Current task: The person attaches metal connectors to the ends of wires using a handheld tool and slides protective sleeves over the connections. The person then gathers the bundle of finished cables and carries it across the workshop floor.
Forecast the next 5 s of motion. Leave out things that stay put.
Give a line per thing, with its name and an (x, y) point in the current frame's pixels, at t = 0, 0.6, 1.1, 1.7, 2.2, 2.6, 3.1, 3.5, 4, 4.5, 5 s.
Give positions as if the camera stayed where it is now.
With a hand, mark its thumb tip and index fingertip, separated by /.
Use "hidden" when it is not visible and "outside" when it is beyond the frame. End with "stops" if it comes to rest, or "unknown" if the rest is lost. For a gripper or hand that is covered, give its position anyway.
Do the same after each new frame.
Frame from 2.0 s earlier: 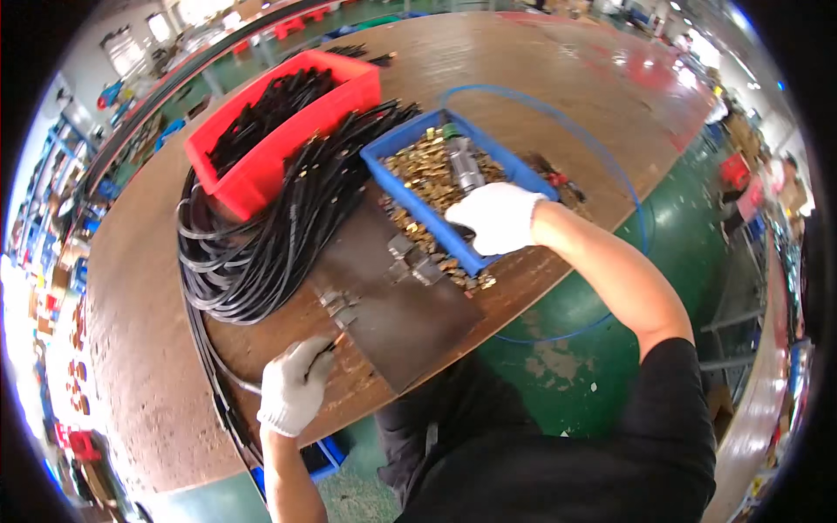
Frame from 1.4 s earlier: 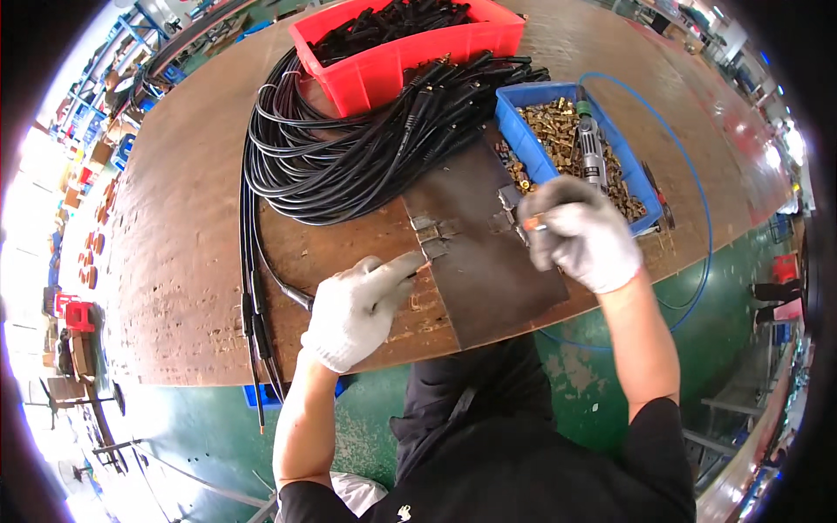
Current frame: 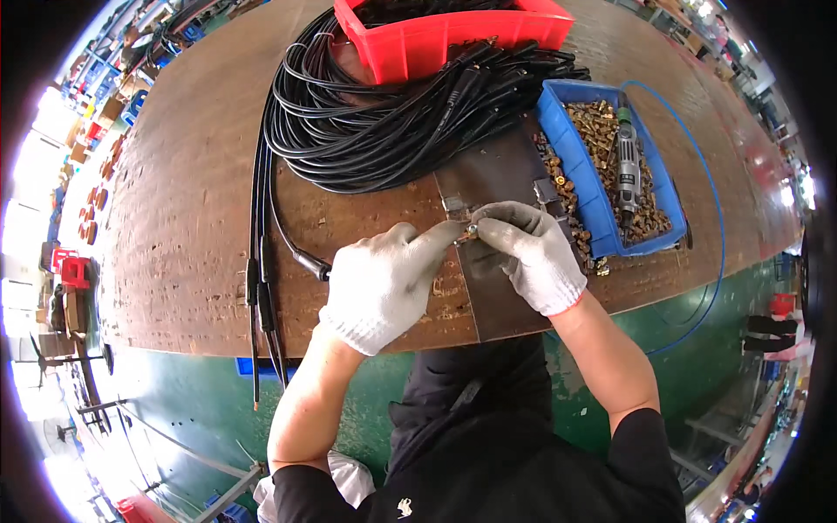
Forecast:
silver pneumatic screwdriver: (628, 166) (628, 166) (628, 166) (628, 166) (629, 147) (672, 148) (565, 143) (530, 127) (494, 132) (487, 132) (494, 130)
brass connector: (471, 231) (449, 221) (453, 218) (458, 219) (462, 216) (466, 215) (463, 217) (462, 217) hidden hidden hidden
left hand: (428, 261)/(448, 232) (433, 236)/(433, 222) (439, 227)/(439, 219) (442, 230)/(442, 222) (440, 227)/(440, 219) (442, 225)/(443, 218) (440, 229)/(440, 216) stops
right hand: (491, 220)/(477, 213) (465, 220)/(464, 209) (470, 210)/(465, 202) (472, 210)/(468, 203) (620, 175)/(637, 138) (682, 157)/(661, 133) (568, 103)/(559, 80) (484, 140)/(483, 103) (460, 215)/(440, 167) (437, 212)/(436, 172) (429, 186)/(422, 164)

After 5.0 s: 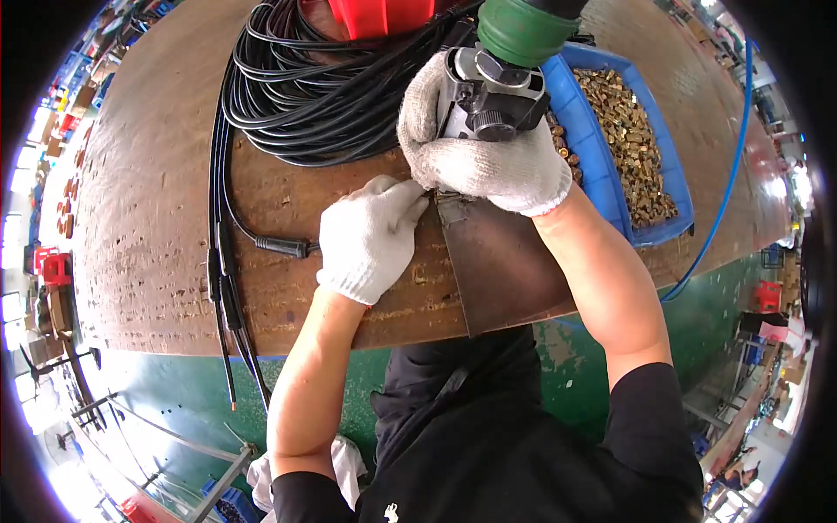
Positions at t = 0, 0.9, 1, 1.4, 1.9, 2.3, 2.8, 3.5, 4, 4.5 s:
silver pneumatic screwdriver: (497, 92) (507, 83) (612, 80) (649, 118) (636, 132) stops
black cable: (232, 209) (234, 210) (235, 209) (228, 213) (238, 207) (241, 196) (247, 174) (237, 167) (261, 185) (265, 196)
brass connector: hidden (446, 192) (450, 188) (459, 207) (469, 210) (483, 217) (519, 150) (508, 200) (471, 248) (443, 282)
black ribbed cable sleeve: (282, 246) (285, 245) (288, 243) (277, 251) (284, 251) (291, 244) (324, 204) (345, 213) (353, 247) (373, 270)
left hand: (417, 203)/(418, 193) (421, 200)/(422, 191) (423, 197)/(422, 186) (424, 223)/(421, 206) (439, 229)/(434, 210) (447, 242)/(448, 218) (338, 238)/(321, 175) (342, 227)/(344, 178) (356, 267)/(357, 222) (393, 296)/(378, 243)
right hand: (412, 159)/(402, 131) (411, 119)/(412, 87) (536, 54)/(524, 47) (631, 81)/(639, 90) (545, 152)/(533, 136) (498, 206)/(477, 204) (540, 127)/(517, 131) (533, 201)/(513, 179) (488, 260)/(483, 230) (471, 297)/(468, 269)

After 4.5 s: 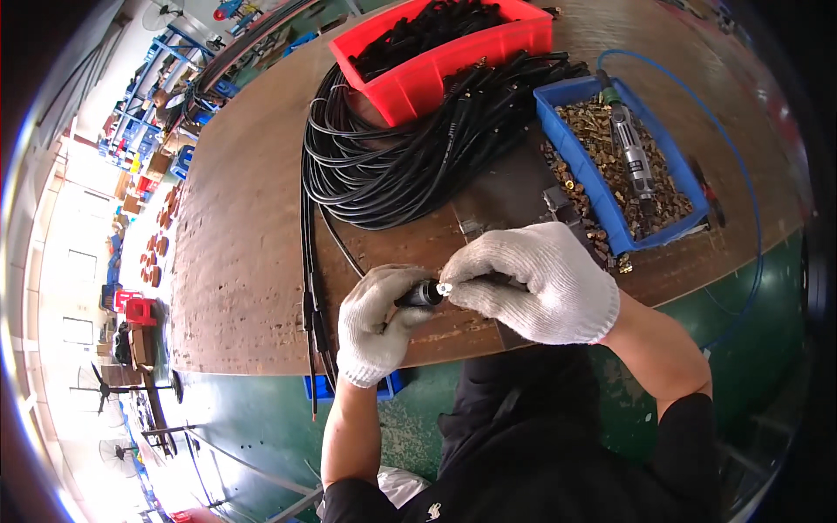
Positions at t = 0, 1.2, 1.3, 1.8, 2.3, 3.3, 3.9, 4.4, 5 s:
black cable: (341, 246) (382, 195) (371, 189) (388, 171) (375, 189) (363, 244) hidden hidden hidden
brass connector: (445, 288) hidden hidden hidden hidden (447, 260) hidden hidden hidden
black ribbed cable sleeve: (418, 294) (443, 164) (445, 159) hidden hidden (457, 258) hidden hidden hidden
left hand: (434, 313)/(420, 276) (428, 217)/(411, 197) (391, 179)/(412, 167) (447, 141)/(466, 164) (455, 163)/(466, 171) (403, 205)/(455, 195) (300, 312)/(301, 305) (345, 349)/(329, 351) (344, 345)/(338, 323)
right hand: (464, 296)/(460, 278) (463, 149)/(460, 167) (464, 130)/(462, 161) (471, 138)/(448, 173) (445, 172)/(445, 180) (453, 265)/(443, 236) (511, 148)/(501, 134) (494, 158)/(484, 149) (478, 174)/(466, 167)

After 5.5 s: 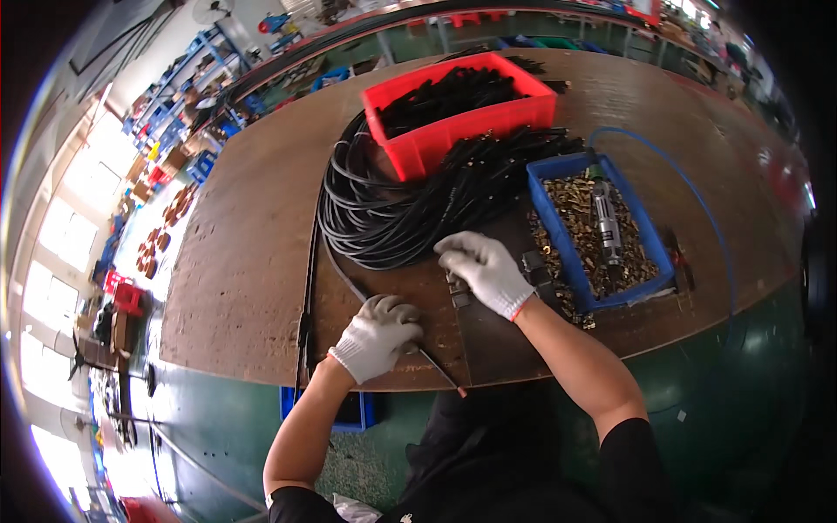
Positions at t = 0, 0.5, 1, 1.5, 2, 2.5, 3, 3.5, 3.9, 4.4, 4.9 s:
black cable: (336, 268) (319, 271) (333, 269) (335, 272) (328, 270) (328, 272) (323, 273) stops
black ribbed cable sleeve: (360, 294) (324, 293) (348, 300) (349, 302) (343, 300) (341, 302) (336, 302) stops
brass connector: hidden hidden hidden hidden hidden (574, 250) (474, 290) (468, 295) stops
left hand: (408, 345)/(419, 329) (380, 318)/(392, 306) (433, 326)/(447, 311) (438, 316)/(455, 295) (436, 315)/(449, 292) (434, 321)/(451, 297) (431, 316)/(446, 289) (431, 319)/(447, 291) stops
right hand: (447, 256)/(438, 253) (451, 331)/(457, 316) (493, 321)/(506, 321) (642, 236)/(633, 226) (643, 229)/(648, 223) (589, 249)/(574, 241) (492, 281)/(479, 273) (480, 282)/(467, 285) stops

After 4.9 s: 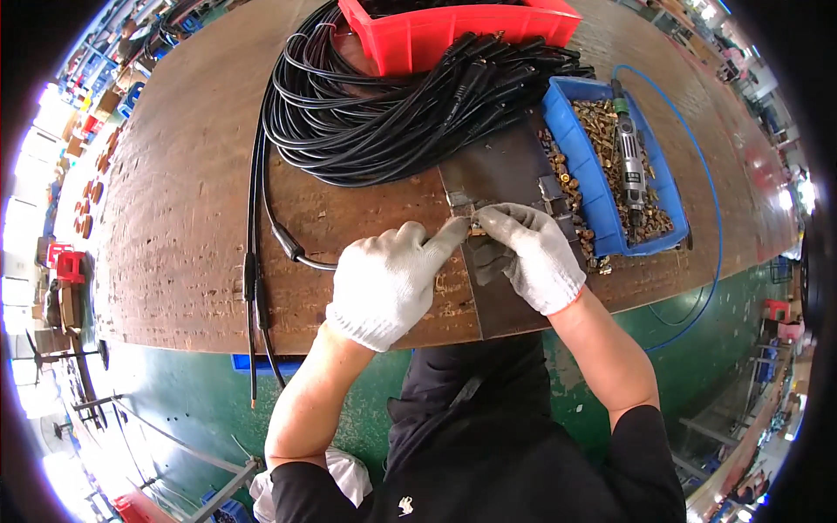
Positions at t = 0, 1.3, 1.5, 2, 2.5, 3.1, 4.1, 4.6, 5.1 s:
silver pneumatic screwdriver: (629, 156) (629, 156) (629, 156) (633, 140) (685, 148) (535, 125) (503, 132) (500, 129) (526, 115)
brass connector: (476, 230) (458, 215) (459, 211) (468, 212) (467, 213) (464, 215) hidden hidden hidden
left hand: (422, 264)/(454, 224) (438, 226)/(442, 215) (442, 224)/(442, 214) (443, 222)/(445, 211) (441, 225)/(443, 215) (438, 226)/(440, 216) (437, 224)/(439, 217) (436, 222)/(438, 210) (430, 223)/(431, 213)
right hand: (492, 213)/(475, 218) (472, 206)/(466, 201) (471, 209)/(469, 200) (627, 158)/(646, 120) (695, 109)/(668, 88) (488, 135)/(486, 98) (437, 179)/(447, 155) (439, 167)/(439, 134) (454, 142)/(457, 129)

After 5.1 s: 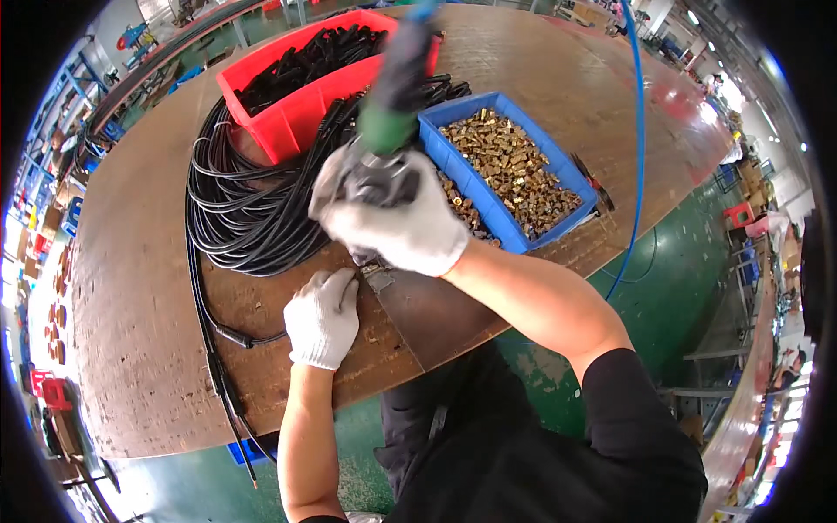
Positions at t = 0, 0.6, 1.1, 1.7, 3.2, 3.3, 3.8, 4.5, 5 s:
silver pneumatic screwdriver: (379, 170) (523, 136) (518, 148) stops
black cable: (204, 307) (204, 311) (211, 295) (216, 293) (230, 298) (226, 294) (231, 296) (234, 304) (218, 296)
black ribbed cable sleeve: (234, 336) (233, 336) (243, 324) (250, 317) (313, 324) (311, 327) (317, 330) (347, 323) hidden
brass connector: hidden (382, 285) (387, 282) (399, 281) (367, 298) (365, 303) (368, 307) (374, 311) hidden
left hand: (351, 282)/(350, 273) (360, 303)/(357, 288) (373, 299)/(369, 283) (378, 310)/(376, 283) (321, 340)/(311, 300) (319, 340)/(299, 301) (326, 348)/(312, 311) (350, 341)/(343, 301) (326, 268)/(329, 223)
right hand: (327, 217)/(327, 203) (503, 125)/(513, 131) (401, 273)/(388, 268) (407, 264)/(396, 271) (380, 312)/(373, 285) (380, 313)/(373, 290) (384, 315)/(377, 293) (392, 316)/(386, 302) (342, 237)/(344, 246)

